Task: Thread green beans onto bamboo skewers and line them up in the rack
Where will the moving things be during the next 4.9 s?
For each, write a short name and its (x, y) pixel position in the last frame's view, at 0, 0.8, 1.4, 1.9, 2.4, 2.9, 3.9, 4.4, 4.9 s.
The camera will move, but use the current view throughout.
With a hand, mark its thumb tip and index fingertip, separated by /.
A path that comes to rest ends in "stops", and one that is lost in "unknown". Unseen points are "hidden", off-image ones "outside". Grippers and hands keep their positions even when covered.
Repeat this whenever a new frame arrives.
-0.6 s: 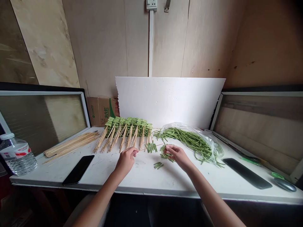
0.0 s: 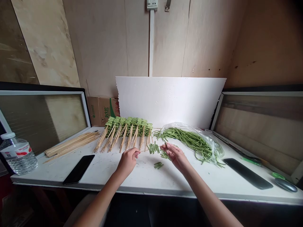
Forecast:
right hand: (168, 145)/(165, 144) (168, 145)/(165, 146) (166, 145)/(164, 145) (165, 145)/(165, 142) (171, 142)/(170, 140) (169, 142)/(167, 142) (168, 144)/(166, 144) stops

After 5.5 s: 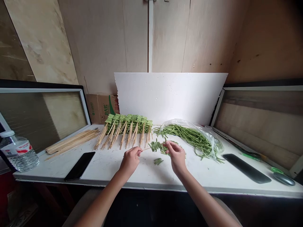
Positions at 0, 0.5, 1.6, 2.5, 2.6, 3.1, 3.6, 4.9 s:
bamboo skewer with green bean pieces: (154, 147) (153, 143) (150, 142) (153, 145) (154, 145) (153, 146) (153, 144) (154, 143)
cut green bean piece: (165, 143) (160, 140) hidden hidden hidden hidden hidden hidden
cut green bean piece: hidden hidden (164, 149) (167, 141) (167, 141) (166, 143) (165, 141) (170, 137)
left hand: (134, 155)/(143, 153) (135, 149)/(141, 150) (133, 147)/(138, 148) (135, 150)/(141, 151) (135, 150)/(140, 151) (132, 153)/(140, 152) (134, 149)/(139, 150) (136, 148)/(141, 150)
right hand: (166, 143)/(164, 143) (168, 141)/(162, 141) (163, 150)/(162, 151) (169, 141)/(165, 142) (169, 141)/(165, 142) (167, 142)/(165, 143) (167, 143)/(165, 141) (171, 137)/(170, 135)

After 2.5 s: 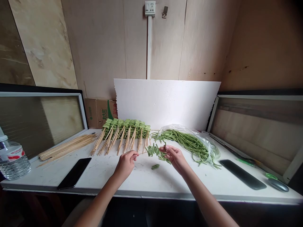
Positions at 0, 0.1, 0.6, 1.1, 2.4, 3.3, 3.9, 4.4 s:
right hand: (166, 146)/(163, 148) (166, 146)/(163, 148) (165, 148)/(163, 149) (164, 148)/(162, 146) (168, 143)/(168, 141) (166, 144)/(163, 145) (166, 145)/(163, 146) (165, 146)/(162, 147)

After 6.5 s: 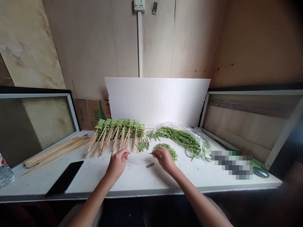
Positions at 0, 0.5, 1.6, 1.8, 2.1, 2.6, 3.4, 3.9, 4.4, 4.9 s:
cut green bean piece: (152, 153) (159, 144) (158, 145) (158, 145) (158, 145) (158, 144) (159, 144) (158, 144) (155, 145) (160, 142)
left hand: (125, 154)/(129, 155) (127, 155)/(132, 156) (125, 158)/(132, 157) (123, 159)/(132, 157) (122, 160)/(131, 157) (123, 158)/(131, 156) (122, 160)/(133, 156) (123, 161)/(134, 157) (125, 156)/(133, 155) (125, 156)/(132, 155)
right hand: (153, 153)/(151, 154) (160, 144)/(158, 144) (159, 144)/(157, 145) (159, 145)/(157, 146) (158, 146)/(157, 146) (159, 145)/(157, 145) (159, 143)/(157, 145) (158, 145)/(156, 145) (157, 145)/(155, 146) (161, 142)/(159, 143)

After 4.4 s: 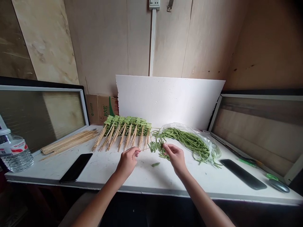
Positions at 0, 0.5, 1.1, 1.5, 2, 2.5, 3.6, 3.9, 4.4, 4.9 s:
cut green bean piece: hidden hidden hidden hidden hidden hidden hidden (156, 164) (157, 163) (165, 145)
right hand: (165, 144)/(163, 145) (169, 142)/(166, 143) (169, 142)/(165, 143) (168, 142)/(165, 143) (167, 143)/(165, 144) (166, 144)/(164, 144) (164, 146)/(162, 146) (156, 157)/(155, 156) (156, 161)/(156, 162) (167, 144)/(164, 145)

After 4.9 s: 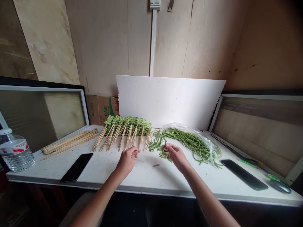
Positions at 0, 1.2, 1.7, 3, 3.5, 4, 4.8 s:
cut green bean piece: (156, 165) (156, 165) (156, 165) (156, 166) (165, 148) (167, 145) (166, 144)
left hand: (135, 152)/(140, 153) (133, 156)/(140, 155) (131, 157)/(140, 155) (132, 151)/(136, 152) (134, 152)/(138, 154) (135, 153)/(140, 155) (134, 154)/(140, 155)
right hand: (167, 144)/(165, 146) (167, 144)/(165, 144) (166, 145)/(164, 144) (157, 164)/(156, 164) (165, 146)/(163, 150) (168, 143)/(165, 145) (167, 142)/(165, 145)

